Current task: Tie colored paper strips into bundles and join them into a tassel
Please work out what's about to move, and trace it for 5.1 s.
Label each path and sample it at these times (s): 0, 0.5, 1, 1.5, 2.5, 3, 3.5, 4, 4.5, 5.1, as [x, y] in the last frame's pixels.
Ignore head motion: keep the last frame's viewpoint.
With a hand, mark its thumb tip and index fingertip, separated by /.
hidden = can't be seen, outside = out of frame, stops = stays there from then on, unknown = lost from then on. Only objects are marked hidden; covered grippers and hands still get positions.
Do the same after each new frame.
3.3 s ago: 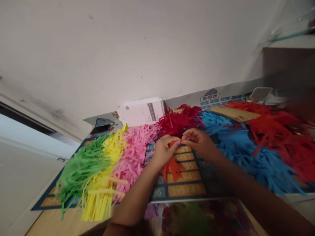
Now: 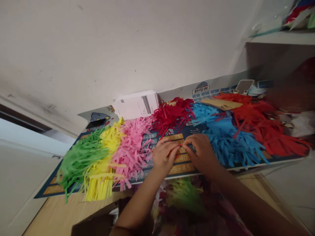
orange paper tassel: [175, 151] [170, 152] [171, 172] [174, 177] [181, 182] [169, 170] [176, 176] [184, 181] [191, 186] [191, 186]
white string: hidden hidden hidden hidden [189, 165] [221, 162] [256, 159] [259, 158] stops
blue fringed paper sheet: hidden hidden hidden hidden hidden hidden hidden hidden [220, 133] [224, 122]
left hand: [178, 148]/[181, 148] [186, 160]/[185, 161] [183, 187]/[182, 187] [174, 170]/[176, 172] [190, 171]/[189, 172] [196, 190]/[198, 194] unknown
right hand: [185, 144]/[184, 147] [188, 157]/[188, 161] [221, 189]/[218, 190] [214, 205]/[218, 214] [190, 176]/[185, 167] unknown

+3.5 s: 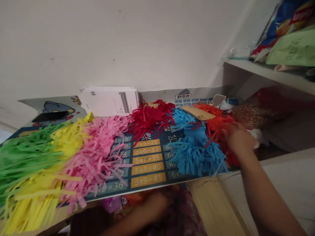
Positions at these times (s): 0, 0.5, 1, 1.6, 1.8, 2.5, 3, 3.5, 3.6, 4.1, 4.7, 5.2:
orange paper tassel: [147, 186] [154, 191] [161, 196] stops
blue fringed paper sheet: hidden hidden [194, 141] [199, 131] [198, 130] [206, 111] [203, 128] [198, 136] [197, 137] [198, 137] [206, 118] [227, 94]
right hand: [220, 128]/[219, 128] [193, 132]/[195, 132] [194, 132]/[193, 134] [209, 114]/[209, 117] [195, 121]/[199, 121] [209, 98]/[208, 98] [202, 119]/[205, 123] [195, 134]/[203, 138] [194, 137]/[202, 140] [197, 135]/[198, 133] [216, 112]/[215, 111] [242, 66]/[243, 61]

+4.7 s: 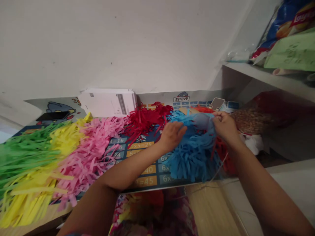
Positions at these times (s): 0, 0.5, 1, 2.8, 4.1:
blue fringed paper sheet: [202, 122] [222, 99] [163, 118] [153, 162] [148, 162]
left hand: [183, 132]/[186, 129] [191, 137]/[190, 137] [152, 112]/[154, 103] [146, 174]/[150, 168] [137, 159]/[136, 159]
right hand: [211, 117]/[210, 116] [234, 71]/[237, 66] [153, 107]/[152, 106] [161, 183]/[155, 174] [155, 153]/[156, 155]

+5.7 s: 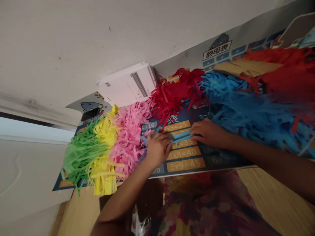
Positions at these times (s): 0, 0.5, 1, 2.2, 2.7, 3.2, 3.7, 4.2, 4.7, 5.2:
blue fringed paper sheet: [182, 136] [182, 138] [181, 137] [182, 136] [181, 137] [178, 137] [184, 138] [184, 138] [181, 138] [198, 187]
left hand: [172, 143]/[173, 142] [171, 139]/[171, 143] [173, 139]/[173, 137] [170, 139]/[170, 141] [174, 141]/[177, 138] [177, 139]/[176, 140] [174, 144]/[173, 144] [175, 142]/[176, 142] [180, 143]/[182, 142] [191, 170]/[193, 170]
right hand: [191, 138]/[190, 137] [191, 132]/[195, 134] [191, 131]/[190, 132] [192, 131]/[194, 133] [188, 135]/[188, 136] [181, 136]/[184, 138] [197, 134]/[198, 136] [194, 133]/[195, 134] [185, 141]/[187, 144] [195, 173]/[197, 172]

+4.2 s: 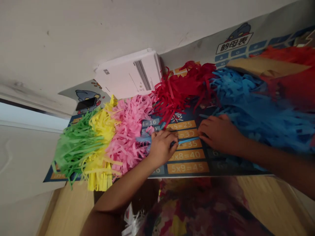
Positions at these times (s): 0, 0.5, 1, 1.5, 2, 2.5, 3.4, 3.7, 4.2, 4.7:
blue fringed paper sheet: [188, 140] [186, 140] [206, 200] [193, 183] [182, 188] [188, 181] [190, 173] [189, 172] [190, 178] [212, 169]
left hand: [177, 143]/[178, 142] [184, 146]/[186, 144] [200, 181]/[203, 180] [195, 170]/[198, 170] [192, 162]/[191, 162] [201, 161]/[202, 161] [209, 171]/[206, 171] [210, 177]/[206, 170] [209, 177]/[210, 174] [212, 172]/[216, 173]
right hand: [199, 135]/[199, 136] [190, 144]/[192, 146] [204, 184]/[204, 180] [212, 151]/[210, 152] [226, 119]/[223, 120] [213, 157]/[214, 153] [213, 169]/[209, 167] [210, 169]/[209, 161] [213, 174]/[212, 163] [219, 169]/[218, 166]

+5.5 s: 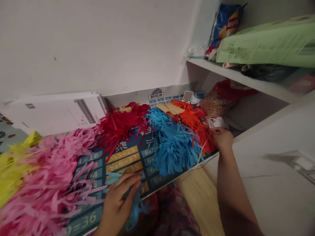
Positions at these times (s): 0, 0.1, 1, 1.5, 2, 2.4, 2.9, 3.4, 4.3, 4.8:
white string: [202, 149] [201, 149] [131, 182] [134, 186] [137, 180] [137, 186] [145, 176] [186, 156] [188, 157] [189, 158]
blue fringed paper sheet: [134, 200] [132, 203] [116, 226] [115, 229] [115, 228] [116, 230] [132, 205] [147, 216] [139, 230] outside
dark red fringed paper sheet: hidden hidden hidden hidden hidden hidden hidden [123, 127] [126, 121] [134, 167]
left hand: [138, 184]/[143, 181] [136, 183]/[139, 181] [119, 189]/[122, 185] [118, 189]/[121, 185] [118, 189]/[121, 185] [122, 192]/[121, 188] [141, 201]/[142, 193] [164, 221]/[166, 227] [105, 123]/[110, 114] [129, 220]/[129, 193]
right hand: [209, 128]/[209, 131] [209, 128]/[208, 131] [133, 188]/[138, 181] [136, 189]/[139, 192] [141, 183]/[144, 186] [139, 189]/[142, 194] [154, 175]/[154, 179] [185, 115]/[187, 112] [129, 123]/[127, 124] [141, 189]/[139, 190]

